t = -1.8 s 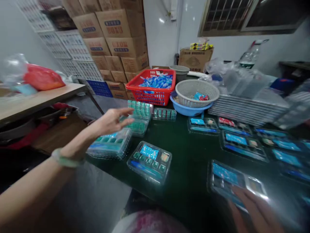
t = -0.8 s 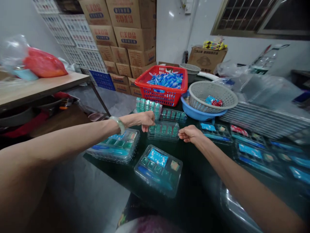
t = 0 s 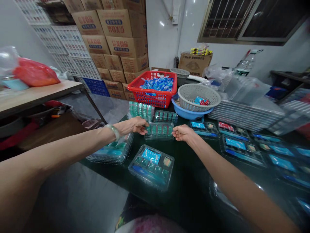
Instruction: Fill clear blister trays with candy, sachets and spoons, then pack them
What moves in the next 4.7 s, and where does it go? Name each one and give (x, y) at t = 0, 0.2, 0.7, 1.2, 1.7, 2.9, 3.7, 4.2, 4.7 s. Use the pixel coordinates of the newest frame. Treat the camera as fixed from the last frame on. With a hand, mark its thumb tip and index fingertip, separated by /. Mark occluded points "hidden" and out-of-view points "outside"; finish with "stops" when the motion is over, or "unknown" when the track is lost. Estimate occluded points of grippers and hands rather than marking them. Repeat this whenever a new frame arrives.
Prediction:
clear blister tray with blue sachet and spoon: (232, 197) (232, 197) (232, 197) (232, 197) (232, 197) (183, 167) (150, 163) stops
clear lid with green candies: (159, 129) (159, 129) (160, 126) (178, 131) (218, 152) (183, 164) (150, 162) stops
clear lid with green candies: hidden hidden (161, 132) (161, 132) (161, 132) (161, 132) (160, 130) (169, 133) (170, 134)
right hand: (172, 127)/(172, 130) (173, 129)/(172, 129) (175, 127)/(175, 127) (191, 145)/(192, 147) (251, 222)/(234, 214) outside (172, 134)/(172, 136) (183, 134)/(182, 136) (186, 131)/(184, 136)

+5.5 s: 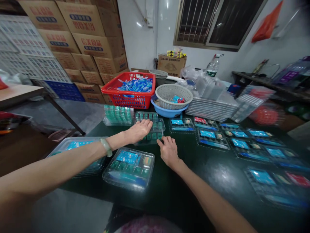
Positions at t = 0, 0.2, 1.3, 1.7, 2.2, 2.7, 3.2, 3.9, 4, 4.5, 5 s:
clear blister tray with blue sachet and spoon: (182, 125) (182, 125) (195, 169) (198, 172) (198, 172) (198, 172) (198, 172) (192, 165) (192, 165) (188, 154) (133, 169)
clear lid with green candies: (153, 126) (147, 118) (192, 161) (197, 163) (198, 159) (197, 145) (182, 145) (190, 163) (190, 163) (187, 151) (133, 167)
left hand: (141, 133)/(152, 125) (136, 125)/(148, 118) (181, 166)/(195, 164) (194, 165)/(208, 161) (199, 149)/(198, 146) (186, 131)/(172, 129) (181, 122)/(184, 130) (210, 190)/(205, 155) (210, 189)/(205, 154) (192, 172)/(205, 145) (131, 200)/(154, 159)
right hand: (162, 146)/(157, 141) (172, 138)/(169, 132) (212, 184)/(214, 170) (218, 167)/(214, 162) (217, 160)/(213, 161) (220, 159)/(216, 157) (189, 169)/(193, 157) (224, 195)/(222, 185) (223, 195)/(221, 186) (222, 197)/(221, 189) (177, 159)/(174, 151)

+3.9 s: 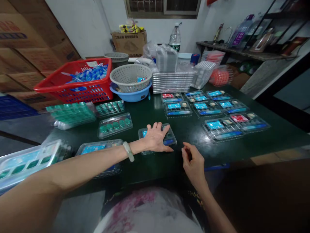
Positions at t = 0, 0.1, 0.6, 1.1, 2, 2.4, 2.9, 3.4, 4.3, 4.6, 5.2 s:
clear blister tray with blue sachet and spoon: (157, 138) (158, 138) (146, 129) (96, 162) (87, 160) stops
clear lid with green candies: (157, 137) (158, 136) (146, 128) (95, 160) (87, 160) stops
clear lid with green candies: (115, 125) (115, 125) (115, 125) (115, 125) (144, 123) (146, 120) (139, 122) (135, 122) (133, 109) (141, 123) (152, 141)
left hand: (174, 151)/(170, 125) (175, 150)/(170, 125) (153, 143)/(162, 116) (99, 188)/(117, 145) (144, 130)/(143, 133) (147, 124)/(146, 126) (143, 127)/(144, 127) (137, 128)/(140, 129) (127, 116)/(132, 118) (135, 130)/(138, 134) (150, 161)/(146, 161)
right hand: (184, 150)/(183, 144) (184, 151)/(182, 145) (184, 152)/(184, 147) (143, 137)/(139, 131) (157, 129)/(156, 129) (156, 133)/(152, 128) (145, 135)/(146, 128) (142, 136)/(139, 130) (137, 128)/(136, 121) (168, 118)/(167, 114) (155, 134)/(146, 132)

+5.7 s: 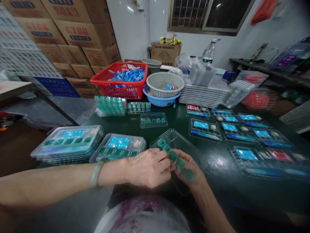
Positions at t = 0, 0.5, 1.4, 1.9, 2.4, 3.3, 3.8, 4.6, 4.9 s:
clear blister tray with blue sachet and spoon: (205, 129) (205, 129) (205, 129) (207, 130) (211, 155) (205, 154) stops
clear lid with green candies: (175, 158) (171, 156) (161, 159) (177, 140) (192, 155) (176, 149) (198, 135) (208, 153) (207, 155)
left hand: (169, 172)/(164, 173) (166, 172)/(159, 174) (153, 172)/(146, 175) (169, 148)/(163, 152) (185, 163)/(177, 163) (158, 130)/(182, 132) (206, 123)/(203, 120) (224, 162)/(215, 140) (175, 136)/(182, 136)
right hand: (179, 159)/(172, 153) (173, 157)/(174, 153) (175, 141)/(174, 136) (206, 142)/(203, 137) (216, 176)/(218, 163) (195, 170)/(193, 167) (213, 185)/(218, 174) (229, 190)/(229, 181) (219, 178)/(217, 170)

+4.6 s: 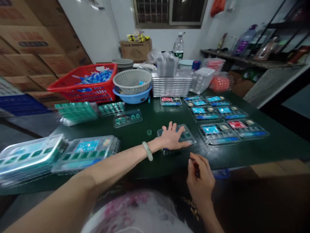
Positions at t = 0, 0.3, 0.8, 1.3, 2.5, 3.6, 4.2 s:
small green candy: (149, 132) (149, 132) (150, 131) (138, 134) hidden hidden hidden
left hand: (189, 141)/(183, 124) (145, 129)/(154, 127) (147, 135)/(148, 133) (136, 133)/(136, 135) (104, 127)/(103, 127) (100, 123)/(101, 121) (126, 129)/(131, 111)
right hand: (192, 162)/(191, 155) (181, 155)/(179, 148) (161, 142)/(159, 135) (142, 139)/(140, 134) (125, 118)/(128, 116) (132, 119)/(130, 114) (188, 139)/(187, 134)

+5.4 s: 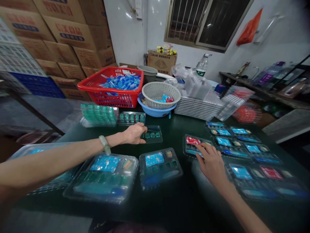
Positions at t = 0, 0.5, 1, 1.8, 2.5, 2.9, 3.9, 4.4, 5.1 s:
clear blister tray with red sachet and spoon: (199, 146) (201, 149) (201, 149) (201, 149) (203, 146) (201, 147) (170, 155) (137, 143) (121, 143)
clear lid with green candies: (150, 135) (146, 135) (145, 132) (170, 160) (202, 145) (200, 146) (170, 154) (136, 142) (121, 142)
left hand: (144, 141)/(146, 134) (131, 134)/(130, 132) (138, 140)/(137, 141) unknown
right hand: (197, 152)/(193, 146) (147, 142)/(147, 145) (149, 138)/(148, 139) (172, 207)/(166, 204) (216, 201)/(211, 193) (213, 199)/(208, 193) (208, 195)/(206, 186) (169, 132)/(165, 130) (152, 132)/(152, 132)

